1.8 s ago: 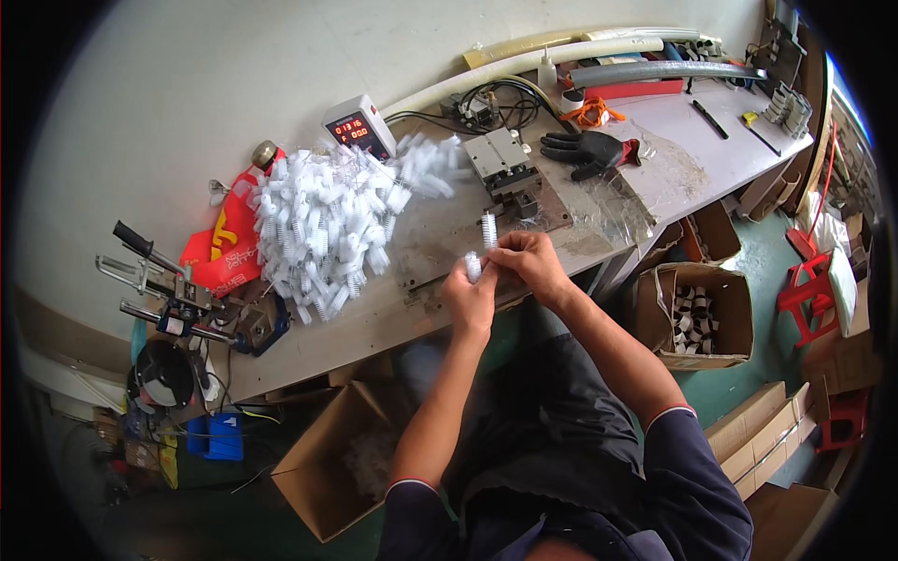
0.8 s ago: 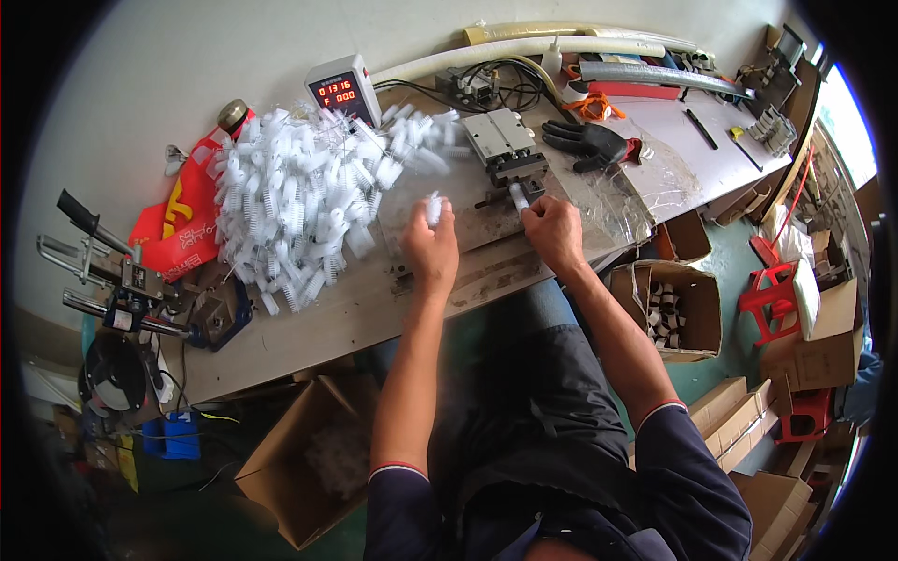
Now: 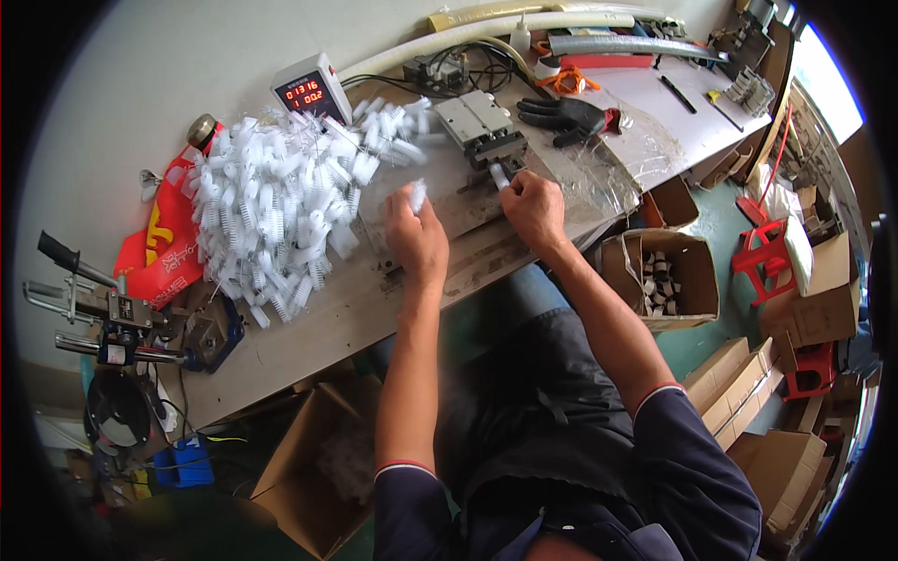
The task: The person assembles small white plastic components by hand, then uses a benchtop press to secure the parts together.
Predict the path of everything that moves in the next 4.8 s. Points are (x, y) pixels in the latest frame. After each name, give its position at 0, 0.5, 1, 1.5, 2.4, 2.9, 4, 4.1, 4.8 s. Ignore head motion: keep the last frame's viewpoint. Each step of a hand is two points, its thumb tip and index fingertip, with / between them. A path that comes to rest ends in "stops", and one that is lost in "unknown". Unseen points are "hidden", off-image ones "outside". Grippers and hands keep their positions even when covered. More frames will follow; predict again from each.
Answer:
white bristle brush: (500, 177) (493, 171) (490, 171) (489, 184) (487, 205) (474, 201) hidden hidden hidden
bunch of white brushes: (417, 196) (459, 192) (470, 186) (457, 211) (484, 220) (478, 218) hidden hidden hidden
left hand: (422, 191)/(418, 188) (453, 193)/(450, 178) (460, 195)/(460, 177) (448, 211)/(453, 195) (464, 217)/(475, 194) (466, 214)/(460, 192) (299, 285)/(291, 265) (291, 287)/(282, 268) (294, 279)/(291, 256)
right hand: (508, 189)/(513, 192) (500, 183)/(509, 190) (498, 184)/(506, 190) (497, 189)/(493, 176) (496, 193)/(489, 189) (486, 204)/(470, 179) (489, 197)/(476, 190) stops

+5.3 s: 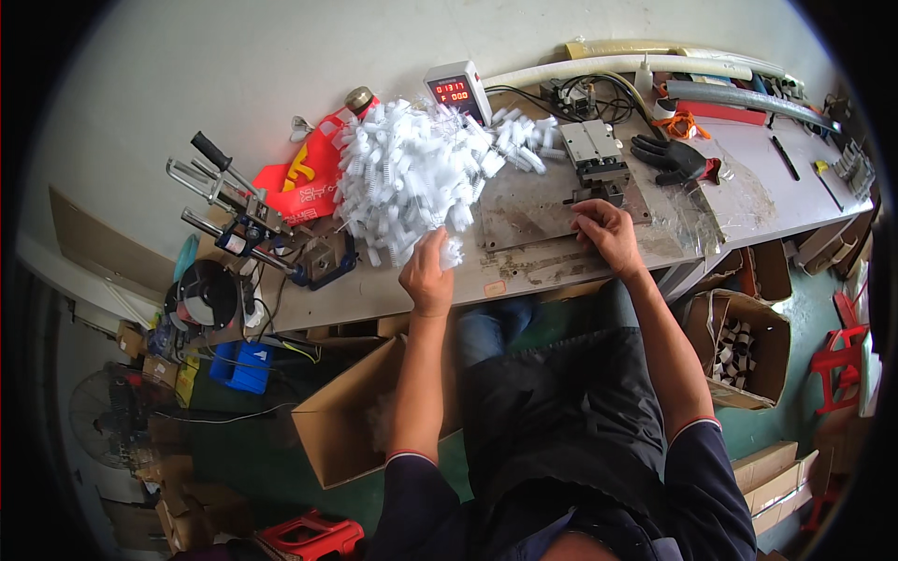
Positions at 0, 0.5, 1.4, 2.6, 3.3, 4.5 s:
bunch of white brushes: (450, 252) (530, 293) (543, 208) (539, 196) stops
white bristle brush: hidden (514, 231) (579, 231) (603, 206) stops
left hand: (440, 243)/(440, 228) (520, 272)/(528, 258) (557, 207)/(557, 205) (533, 199)/(536, 195) (534, 199)/(536, 192) (540, 195)/(534, 190)
right hand: (582, 218)/(574, 210) (549, 237)/(546, 242) (591, 251)/(597, 241) (611, 218)/(614, 216) stops

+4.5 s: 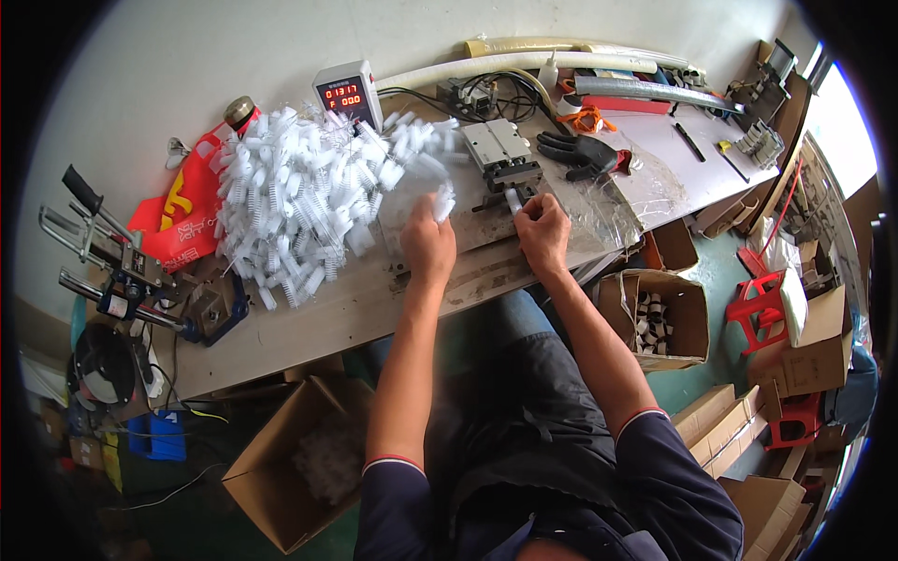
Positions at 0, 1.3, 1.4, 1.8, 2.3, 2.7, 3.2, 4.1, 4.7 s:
bunch of white brushes: (443, 203) (491, 216) (485, 223) (459, 232) (461, 237) (482, 239) (353, 377) hidden hidden
white bristle brush: (514, 201) (504, 197) (499, 198) (477, 199) (489, 206) (502, 203) (345, 333) hidden hidden
left hand: (446, 204)/(439, 199) (473, 218)/(479, 200) (465, 226)/(471, 207) (450, 241)/(456, 219) (451, 241)/(456, 221) (470, 238)/(476, 223) (351, 370)/(350, 357) (336, 245)/(317, 243) (314, 257)/(304, 256)
right hand: (524, 214)/(526, 213) (512, 212)/(520, 214) (511, 213)/(519, 213) (510, 213)/(510, 202) (508, 211)/(505, 202) (504, 217)/(501, 219) (510, 212)/(507, 214) (508, 212)/(505, 215) (501, 214)/(498, 217)

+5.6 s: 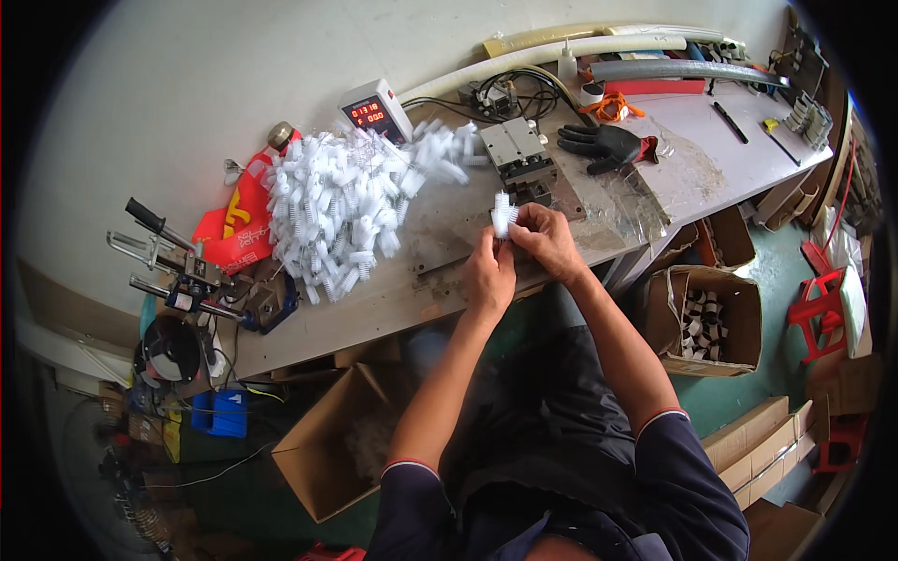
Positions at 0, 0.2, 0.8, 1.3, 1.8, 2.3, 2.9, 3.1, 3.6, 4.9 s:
white bristle brush: (502, 215) (504, 215) (537, 200) (526, 199) (533, 210) (533, 199) (532, 201) (531, 200) (525, 195) (519, 200)
white bristle brush: hidden hidden (516, 204) (455, 196) (459, 205) stops
white bristle brush: hidden hidden (506, 225) (448, 183) (458, 195) stops
left hand: (509, 242)/(499, 230) (511, 242)/(501, 231) (515, 241)/(510, 241) (440, 222)/(445, 209) (445, 212)/(440, 204) (443, 214)/(436, 205) (446, 214)/(441, 205) (445, 214)/(440, 205) (497, 212)/(491, 201) (491, 215)/(494, 211)
right hand: (509, 228)/(510, 226) (509, 231)/(510, 226) (536, 210)/(536, 211) (526, 213)/(530, 208) (541, 224)/(549, 213) (542, 212)/(549, 205) (542, 210)/(548, 206) (539, 207)/(546, 206) (534, 205)/(545, 204) (526, 202)/(526, 202)

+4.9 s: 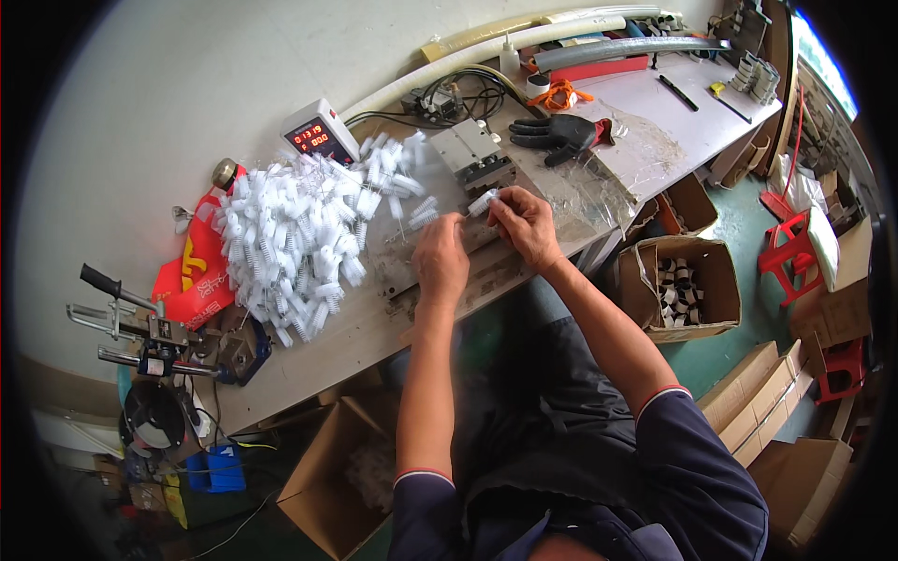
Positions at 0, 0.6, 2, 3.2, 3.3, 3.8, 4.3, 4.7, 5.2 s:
white bristle brush: (483, 203) (397, 229) (410, 226) (433, 224) (438, 224) (473, 212) (447, 220) (456, 224) (462, 223)
white bristle brush: hidden hidden (495, 210) (491, 198) (487, 199) (487, 196) (470, 197) (481, 207) (466, 207)
left hand: (457, 223)/(459, 218) (405, 228)/(393, 223) (421, 218)/(416, 219) (436, 219)/(427, 216) (441, 219)/(432, 215) (466, 220)/(466, 205) (452, 228)/(446, 216) stops
right hand: (491, 204)/(490, 204) (477, 223)/(479, 222) (504, 224)/(512, 230) (498, 205)/(512, 214) (496, 206)/(510, 216) (495, 206)/(508, 217) (503, 204)/(506, 197) (494, 205)/(493, 197) (503, 199)/(499, 206)

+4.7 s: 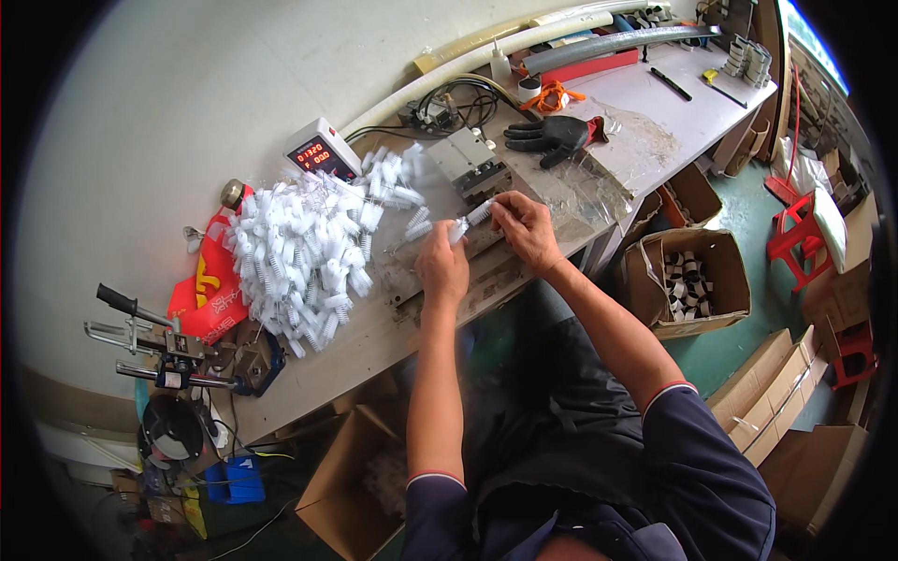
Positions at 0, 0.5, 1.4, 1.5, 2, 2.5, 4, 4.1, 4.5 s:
white bristle brush: (457, 231) (463, 230) (423, 248) (446, 251) (424, 239) (423, 234) (460, 221) (461, 220) (445, 233)
white bristle brush: (480, 213) (466, 214) (429, 241) (450, 244) (428, 232) (426, 228) (465, 215) (465, 214) (449, 227)
white bristle brush: (418, 230) (418, 230) (438, 217) (463, 219) (492, 215) (490, 208) (482, 208) (482, 207) (466, 202)
left hand: (459, 236)/(455, 227) (455, 239)/(452, 224) (434, 241)/(427, 241) (457, 245)/(449, 246) (435, 231)/(428, 233) (425, 233)/(420, 229) (458, 224)/(453, 214) (458, 224)/(453, 215) (443, 237)/(440, 225)
right hand: (492, 210)/(491, 202) (500, 204)/(498, 211) (483, 229)/(483, 227) (474, 236)/(475, 236) (498, 229)/(505, 237) (499, 218)/(508, 224) (492, 212)/(504, 220) stops

